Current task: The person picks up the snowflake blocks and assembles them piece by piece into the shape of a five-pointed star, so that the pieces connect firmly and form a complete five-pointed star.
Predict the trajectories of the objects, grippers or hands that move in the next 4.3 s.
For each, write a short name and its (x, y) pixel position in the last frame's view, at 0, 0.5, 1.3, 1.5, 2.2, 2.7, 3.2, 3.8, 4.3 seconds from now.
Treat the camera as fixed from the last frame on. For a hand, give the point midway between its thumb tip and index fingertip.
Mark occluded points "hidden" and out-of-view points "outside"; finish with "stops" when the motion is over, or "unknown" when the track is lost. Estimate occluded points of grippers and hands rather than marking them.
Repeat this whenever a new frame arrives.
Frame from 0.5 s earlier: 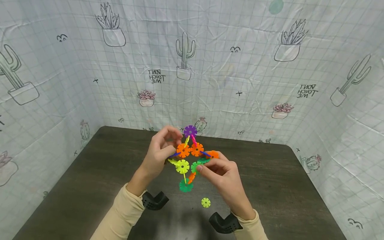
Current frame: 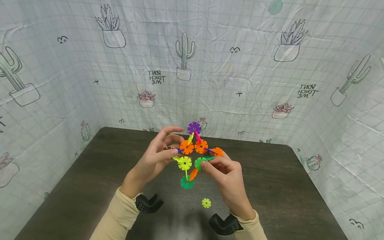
multicolored snowflake block star assembly: (194, 155) (194, 153) (200, 138) (201, 136) (200, 135) (199, 135) (199, 136) (198, 139) (196, 138)
left hand: (187, 141) (185, 137) (200, 159) (200, 156) (201, 157) (200, 158) (199, 161) (198, 162) (196, 156)
right hand: (208, 164) (210, 164) (215, 155) (215, 153) (212, 152) (209, 154) (208, 154) (206, 157) (210, 157)

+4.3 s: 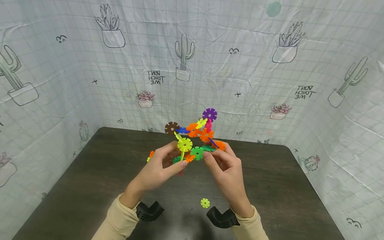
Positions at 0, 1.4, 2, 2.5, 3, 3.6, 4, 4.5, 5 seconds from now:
multicolored snowflake block star assembly: (196, 138) (179, 144) (160, 138) (145, 133) (148, 132) (153, 131) (162, 129) (172, 131) (176, 131)
small orange and yellow snowflake block cluster: (150, 156) hidden hidden hidden hidden hidden (179, 143) (199, 147) (198, 150)
left hand: (196, 155) (192, 154) (176, 145) (160, 140) (162, 139) (167, 137) (175, 136) (185, 137) (187, 137)
right hand: (210, 156) (207, 158) (213, 151) (159, 149) (157, 159) (163, 162) (179, 141) (203, 145) (203, 149)

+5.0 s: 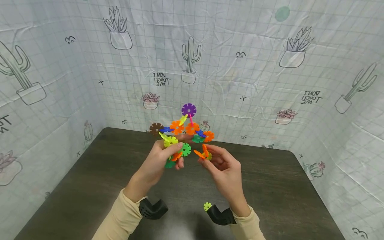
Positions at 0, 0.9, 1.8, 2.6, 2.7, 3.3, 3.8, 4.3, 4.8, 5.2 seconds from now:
multicolored snowflake block star assembly: (182, 135) (184, 136) (183, 137) (184, 138) (184, 138) (186, 141) (186, 144) (185, 143) (183, 142) (182, 142)
small orange and yellow snowflake block cluster: (204, 154) (204, 153) (200, 153) (201, 154) (201, 154) (199, 157) (197, 158) stops
right hand: (209, 153) (209, 153) (213, 153) (214, 152) (214, 152) (216, 154) (214, 156) (219, 156) (213, 197) (215, 207)

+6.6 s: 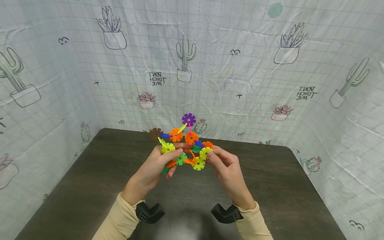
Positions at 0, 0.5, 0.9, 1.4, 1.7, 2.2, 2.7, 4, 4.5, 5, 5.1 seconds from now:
multicolored snowflake block star assembly: (182, 143) (184, 142) (186, 141) (190, 135) (190, 132) (190, 128) (184, 126) (191, 127) (191, 128) stops
small orange and yellow snowflake block cluster: (194, 161) (198, 160) (199, 158) (200, 154) (197, 150) (192, 147) (187, 147) (192, 153) (191, 155) (190, 158) (190, 159)
single yellow-green snowflake block: (206, 153) (208, 151) (210, 151) (213, 149) (212, 149) (208, 149) (204, 148) (203, 140) (203, 142) stops
left hand: (194, 148) (194, 156) (193, 155) (190, 146) (186, 141) (191, 138) (193, 140) (201, 144) (199, 146) (200, 152) (201, 153)
right hand: (211, 153) (213, 151) (214, 150) (216, 148) (215, 147) (211, 148) (209, 148) (209, 142) (208, 147) (206, 150) (206, 150)

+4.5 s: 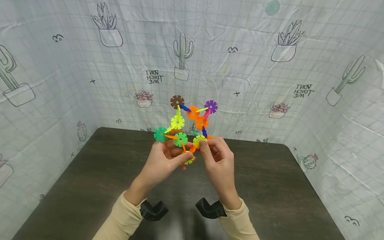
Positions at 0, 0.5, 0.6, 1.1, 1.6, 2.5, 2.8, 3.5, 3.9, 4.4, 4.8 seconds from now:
multicolored snowflake block star assembly: (189, 127) (190, 129) (190, 129) (190, 130) (185, 130) (186, 134) (189, 137) (190, 138) (190, 142) (189, 145) (189, 146)
small orange and yellow snowflake block cluster: (189, 154) (188, 157) (188, 157) (186, 157) (179, 156) (172, 160) (174, 161) (175, 162) (174, 166) (173, 170) (173, 170)
single yellow-green snowflake block: (200, 141) (198, 145) (198, 145) (197, 146) (187, 143) (186, 148) (189, 150) (190, 151) (190, 157) (190, 161) (190, 162)
left hand: (197, 145) (198, 151) (198, 151) (196, 149) (190, 144) (187, 138) (191, 143) (192, 142) (194, 147) (193, 153) (193, 153)
right hand: (205, 145) (204, 148) (204, 149) (202, 152) (209, 152) (211, 161) (211, 165) (210, 152) (210, 156) (209, 162) (208, 164)

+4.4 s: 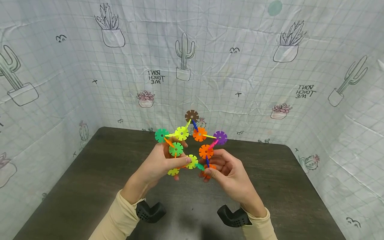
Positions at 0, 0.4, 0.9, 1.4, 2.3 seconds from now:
multicolored snowflake block star assembly: (191, 145) (191, 146) (191, 147) (193, 151) (191, 172)
small orange and yellow snowflake block cluster: (175, 170) (175, 170) (177, 168) (180, 171) (181, 187)
single yellow-green snowflake block: (191, 161) (192, 162) (192, 162) (194, 166) (192, 182)
left hand: (195, 153) (195, 153) (194, 146) (186, 139) (186, 161)
right hand: (211, 163) (210, 164) (209, 162) (224, 147) (216, 163)

